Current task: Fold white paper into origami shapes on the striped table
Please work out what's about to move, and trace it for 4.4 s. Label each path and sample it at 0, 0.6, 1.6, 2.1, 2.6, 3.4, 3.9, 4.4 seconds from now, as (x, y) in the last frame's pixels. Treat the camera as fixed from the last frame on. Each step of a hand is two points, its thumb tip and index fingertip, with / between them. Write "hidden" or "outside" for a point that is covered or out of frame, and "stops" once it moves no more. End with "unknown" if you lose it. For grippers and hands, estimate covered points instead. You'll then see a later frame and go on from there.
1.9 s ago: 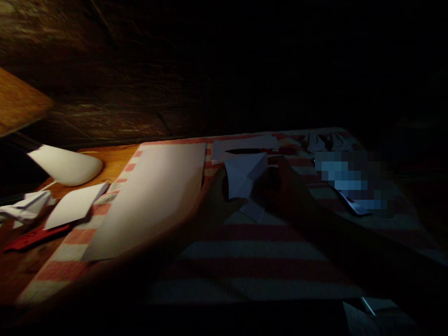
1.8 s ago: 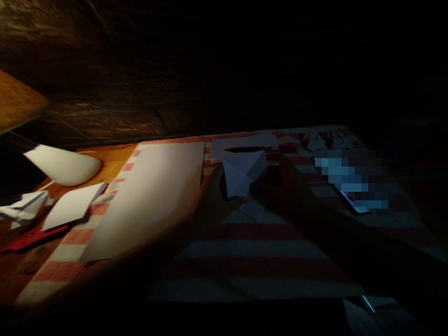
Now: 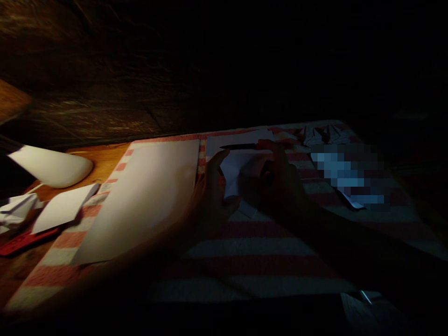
folded white origami paper: (240, 177) (241, 178) (211, 164) (235, 179) (238, 178) (240, 182) stops
left hand: (238, 197)/(226, 152) (239, 198)/(224, 151) (228, 181)/(218, 172) (236, 178)/(231, 174) (233, 176)/(231, 174) (236, 177)/(231, 171) stops
right hand: (249, 179)/(258, 143) (249, 182)/(259, 145) (262, 170)/(255, 158) (247, 179)/(254, 178) (249, 178)/(247, 171) unknown

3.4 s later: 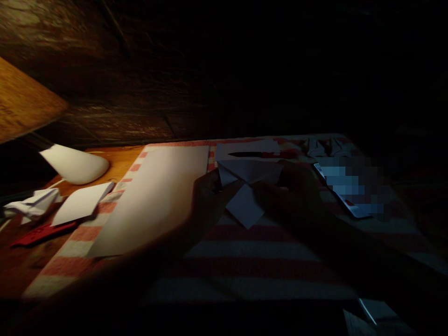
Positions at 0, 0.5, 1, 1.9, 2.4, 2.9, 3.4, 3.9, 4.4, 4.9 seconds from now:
folded white origami paper: (248, 187) (249, 188) (250, 187) (252, 190) (251, 195) (244, 183) (241, 181) (249, 186) (252, 187) (252, 191)
left hand: (245, 181)/(240, 176) (246, 184)/(242, 176) (246, 183)/(240, 179) (248, 188)/(243, 183) (243, 189)/(244, 181) (233, 171)/(233, 170) (230, 168)/(230, 168) (241, 184)/(243, 179) (247, 190)/(247, 184) (250, 195)/(248, 191)

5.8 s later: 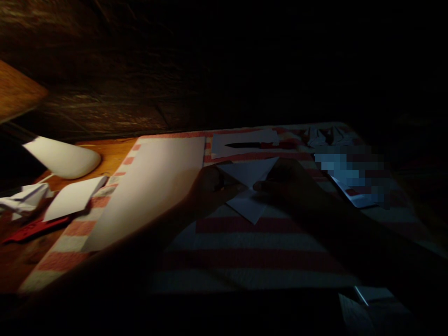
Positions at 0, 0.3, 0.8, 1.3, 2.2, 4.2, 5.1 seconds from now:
folded white origami paper: (249, 185) (249, 185) (249, 187) (248, 187) (251, 194) (258, 179) (238, 184)
left hand: (246, 190)/(245, 183) (247, 192)/(243, 182) (247, 190)/(241, 182) (248, 192)/(243, 187) (246, 203)/(246, 192) (251, 190)/(245, 173) (246, 179)/(242, 171)
right hand: (251, 188)/(251, 178) (251, 188)/(253, 181) (253, 190)/(252, 178) (252, 190)/(254, 181) (261, 199)/(253, 192) (266, 174)/(265, 172) (251, 206)/(246, 175)

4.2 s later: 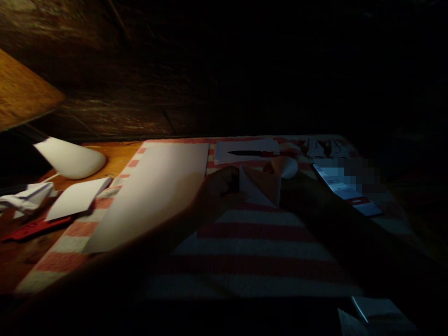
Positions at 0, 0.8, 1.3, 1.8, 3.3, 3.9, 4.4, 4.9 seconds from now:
folded white origami paper: (260, 187) (241, 190) (245, 181) (246, 187) (251, 187) (251, 193) (251, 194) (250, 197)
left hand: (253, 197)/(248, 181) (248, 187)/(245, 178) (235, 180)/(233, 177) (241, 197)/(232, 194) (241, 199)/(241, 186) (239, 202)/(241, 203) stops
right hand: (268, 183)/(267, 180) (253, 212)/(249, 183) (258, 183)/(266, 184) (257, 201)/(258, 193) (259, 203)/(258, 204) (259, 204)/(249, 187) (258, 201)/(247, 188) (255, 200)/(251, 194)

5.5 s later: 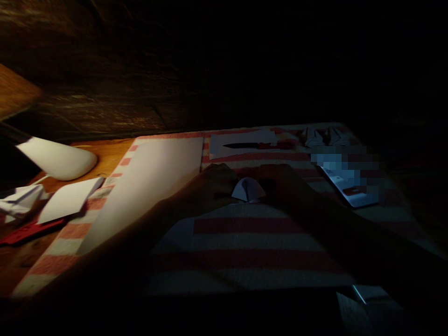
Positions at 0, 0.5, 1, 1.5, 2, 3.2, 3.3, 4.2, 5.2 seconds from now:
left hand: (240, 201)/(238, 199) (238, 200)/(241, 182) (237, 197)/(244, 187) (240, 201)/(247, 186) (244, 201)/(245, 193) (240, 204)/(242, 199) (235, 206)/(243, 202) (226, 205)/(246, 205) (244, 198)/(240, 185)
right hand: (254, 193)/(246, 188) (252, 187)/(248, 191) (255, 198)/(242, 181) (252, 196)/(247, 186) (253, 203)/(248, 190) (254, 206)/(247, 196) (258, 205)/(247, 195) (257, 204)/(253, 201) (253, 198)/(239, 176)

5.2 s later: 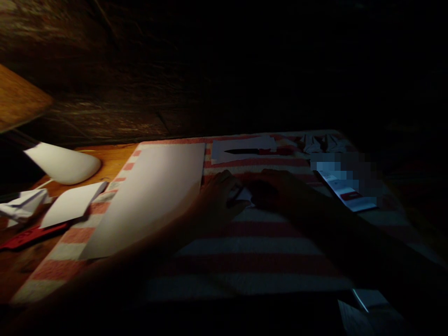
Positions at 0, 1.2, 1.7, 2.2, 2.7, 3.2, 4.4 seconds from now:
folded white origami paper: (244, 195) (247, 185) (244, 185) (248, 183) (244, 185) (243, 182) (252, 193)
left hand: (246, 203)/(242, 189) (248, 194)/(245, 190) (250, 198)/(244, 194) (250, 190)/(245, 192) (247, 188)/(247, 193) (242, 184)/(238, 172) (254, 200)/(249, 188)
right hand: (254, 203)/(241, 181) (250, 190)/(260, 191) (251, 189)/(263, 193) (255, 189)/(256, 175) (259, 186)/(259, 186) (267, 175)/(263, 166) (263, 183)/(260, 192)

